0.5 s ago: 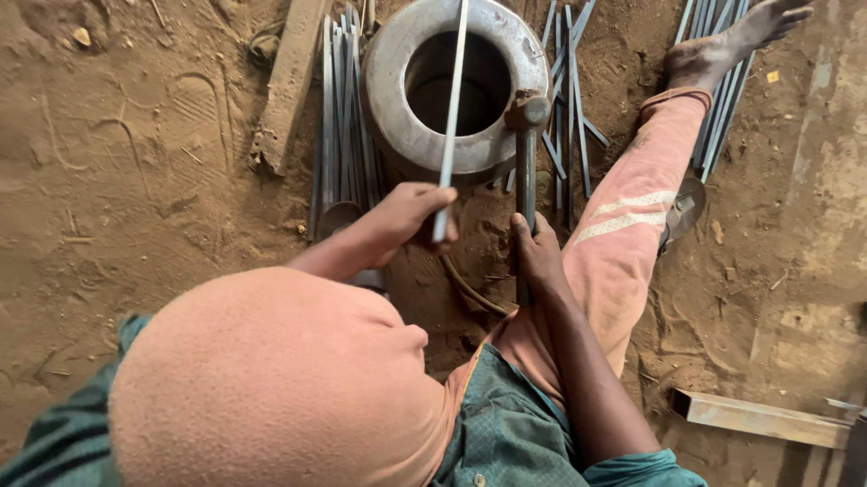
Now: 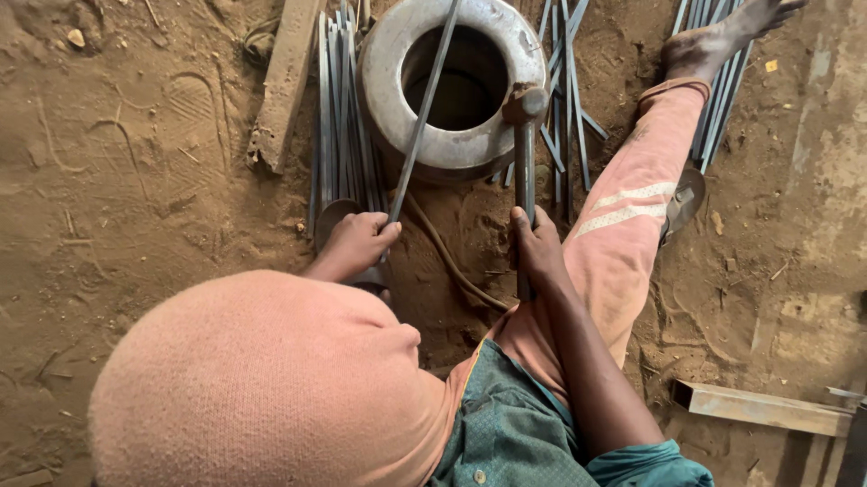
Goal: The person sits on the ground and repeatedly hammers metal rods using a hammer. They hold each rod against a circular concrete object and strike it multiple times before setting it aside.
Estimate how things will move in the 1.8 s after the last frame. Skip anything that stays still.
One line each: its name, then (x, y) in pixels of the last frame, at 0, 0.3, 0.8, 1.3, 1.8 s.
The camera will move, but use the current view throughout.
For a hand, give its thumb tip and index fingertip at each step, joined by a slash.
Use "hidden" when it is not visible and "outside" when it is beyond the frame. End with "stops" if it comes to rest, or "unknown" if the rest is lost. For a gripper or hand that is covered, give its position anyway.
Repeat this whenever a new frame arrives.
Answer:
thin metal rod: (427, 101) (430, 110) (438, 92) (436, 132) (461, 104)
metal hammer: (524, 176) (531, 175) (535, 37) (567, 128) (538, 161)
left hand: (398, 223)/(386, 241) (413, 218)/(394, 218) (416, 173)/(412, 199) (421, 169)/(434, 195) (448, 125)/(481, 151)
right hand: (516, 207)/(516, 222) (523, 203)/(522, 217) (528, 60)/(520, 79) (557, 160)/(554, 180) (530, 194)/(531, 210)

